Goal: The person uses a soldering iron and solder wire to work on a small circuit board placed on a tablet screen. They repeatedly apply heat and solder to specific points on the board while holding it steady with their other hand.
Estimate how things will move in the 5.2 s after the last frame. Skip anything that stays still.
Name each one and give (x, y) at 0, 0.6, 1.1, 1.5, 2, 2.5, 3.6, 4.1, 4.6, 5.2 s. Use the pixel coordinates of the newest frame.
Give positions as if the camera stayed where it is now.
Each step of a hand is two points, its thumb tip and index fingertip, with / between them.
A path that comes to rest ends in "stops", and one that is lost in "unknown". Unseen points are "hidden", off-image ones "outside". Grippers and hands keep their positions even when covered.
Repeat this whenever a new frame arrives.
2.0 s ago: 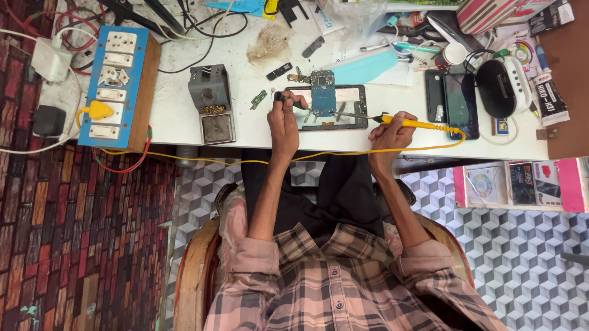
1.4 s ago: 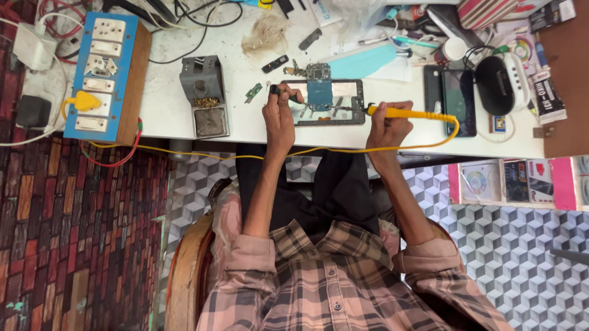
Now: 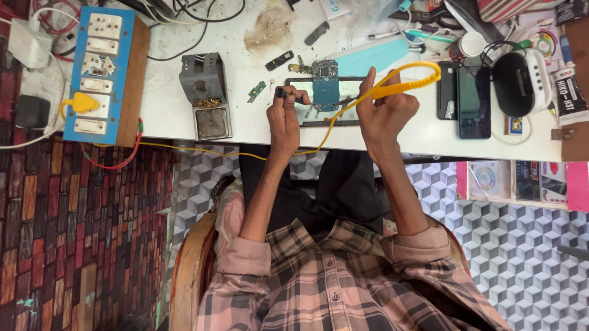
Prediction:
yellow soldering iron: (387, 90) (398, 80) (401, 93) (411, 104) (410, 111) (410, 109) (405, 110) (405, 110) (404, 110) (396, 106)
right hand: (369, 71)/(374, 87) (380, 73)/(389, 73) (382, 85)/(393, 91) (419, 96)/(414, 97) (416, 98)/(408, 110) (416, 98)/(407, 107) (408, 100)/(400, 105) (408, 100)/(400, 106) (406, 100)/(399, 107) (382, 95)/(384, 104)

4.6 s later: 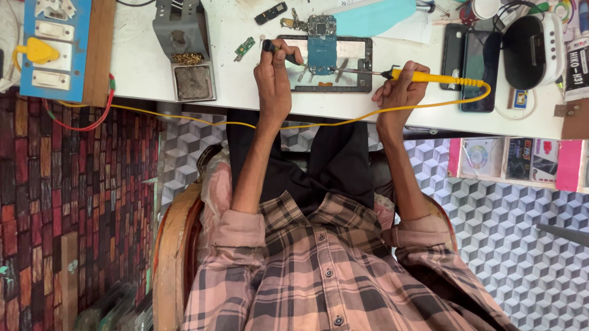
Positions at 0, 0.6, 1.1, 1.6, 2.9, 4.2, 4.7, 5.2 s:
yellow soldering iron: (410, 75) (404, 69) (372, 50) (384, 40) (418, 73) (413, 78) (410, 78) (428, 84)
black and green screwdriver: (282, 53) (281, 52) (282, 49) (281, 53) (289, 47) (290, 41) (292, 41) (284, 39)
left hand: (279, 48)/(291, 57) (279, 49)/(292, 54) (281, 48)/(294, 52) (277, 47)/(291, 53) (287, 40)/(294, 42) (289, 36)/(300, 35) (293, 38)/(300, 34) (282, 33)/(291, 41)
right hand: (414, 64)/(405, 73) (389, 56)/(390, 66) (350, 39)/(365, 52) (366, 31)/(374, 48) (424, 62)/(407, 74) (412, 67)/(400, 76) (398, 76)/(402, 70) (421, 72)/(425, 78)

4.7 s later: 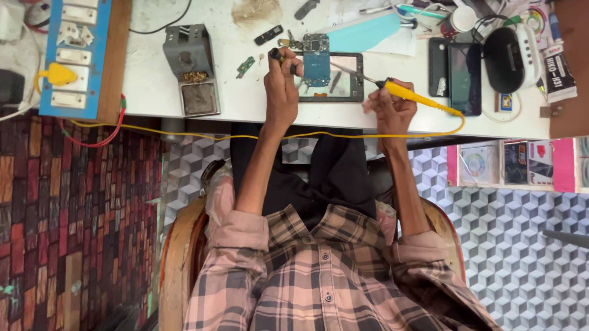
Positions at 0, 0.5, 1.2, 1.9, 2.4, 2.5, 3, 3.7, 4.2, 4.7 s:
yellow soldering iron: (398, 90) (414, 95) (396, 89) (395, 91) (395, 92) (396, 93) (394, 93) (394, 88) (384, 72) (378, 68)
left hand: (286, 59)/(293, 56) (277, 56)/(285, 62) (275, 57)/(285, 62) (272, 60)/(282, 62) stops
right hand: (386, 89)/(390, 84) (407, 84)/(411, 89) (396, 73)/(384, 85) (391, 77)/(383, 86) (391, 79)/(383, 89) (391, 78)/(382, 89) (391, 79)/(382, 89) (385, 73)/(381, 84) (369, 57)/(376, 77) (361, 53)/(373, 82)

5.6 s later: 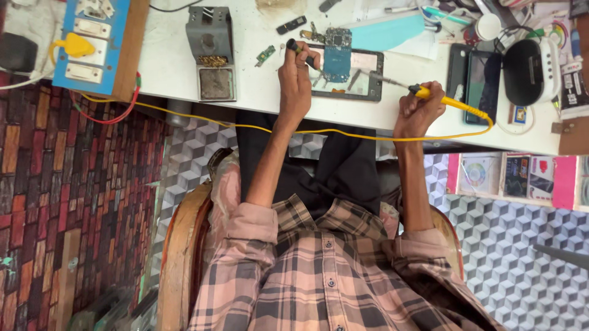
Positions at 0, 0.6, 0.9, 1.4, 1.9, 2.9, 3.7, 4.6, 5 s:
yellow soldering iron: (431, 95) (423, 94) (423, 94) (422, 95) (421, 93) (423, 96) (419, 96) stops
right hand: (441, 82)/(425, 90) (427, 81)/(422, 91) (425, 82)/(420, 93) (425, 82)/(419, 94) (424, 81)/(419, 93) (424, 81)/(418, 95) (422, 83)/(416, 96) (420, 83)/(416, 97) (418, 79)/(414, 93)

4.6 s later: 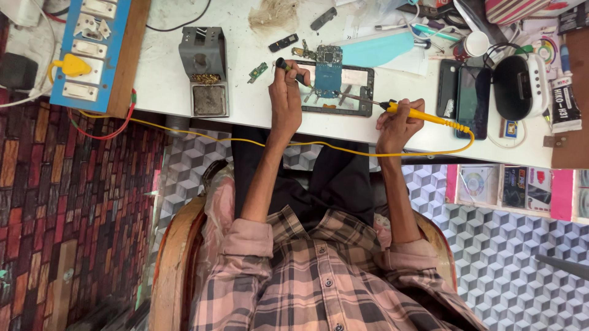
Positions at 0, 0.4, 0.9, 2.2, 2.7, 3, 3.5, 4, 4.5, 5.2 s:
yellow soldering iron: (405, 111) (405, 107) (407, 108) (403, 107) (390, 96) (389, 98) (391, 91) (397, 86) (393, 86) (385, 82)
black and green screwdriver: (294, 74) (293, 72) (292, 72) (291, 74) (288, 76) (291, 75) (297, 75) (300, 77) (308, 81) (305, 81)
left hand: (291, 68)/(299, 71) (289, 67)/(298, 72) (290, 66)/(297, 70) (286, 71)/(297, 73) (285, 71)/(297, 75) (287, 71)/(300, 71) (295, 70)/(305, 76) (296, 75)/(308, 77) (307, 78)/(313, 78) (305, 78)/(311, 77)
right hand: (408, 98)/(404, 111) (406, 93)/(402, 107) (408, 95)/(403, 107) (396, 91)/(400, 103) (374, 83)/(383, 99) (372, 87)/(383, 103) (370, 81)/(383, 96) (378, 76)/(391, 94) (371, 72)/(387, 93) (368, 72)/(375, 83)

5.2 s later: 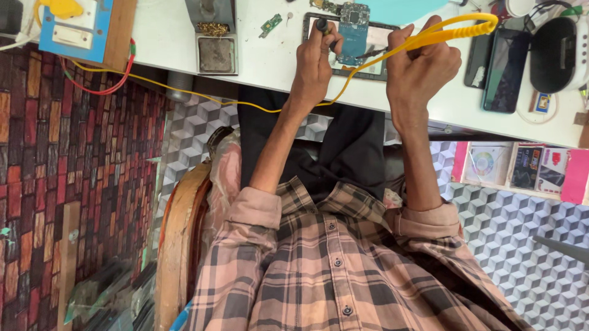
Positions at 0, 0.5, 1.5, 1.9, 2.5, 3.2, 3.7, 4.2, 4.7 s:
yellow soldering iron: (423, 40) (427, 41) (448, 75) (451, 82) (441, 84) (442, 89) (425, 101) (426, 100) (445, 81)
left hand: (329, 34)/(335, 32) (327, 31)/(332, 34) (316, 30)/(325, 30) stops
right hand: (405, 26)/(411, 40) (411, 20)/(417, 50) (468, 71)/(445, 70) (466, 74)/(451, 87) (455, 75)/(439, 87) (450, 83)/(441, 79) (421, 95)/(423, 90) (421, 96)/(423, 89) (459, 73)/(442, 77)

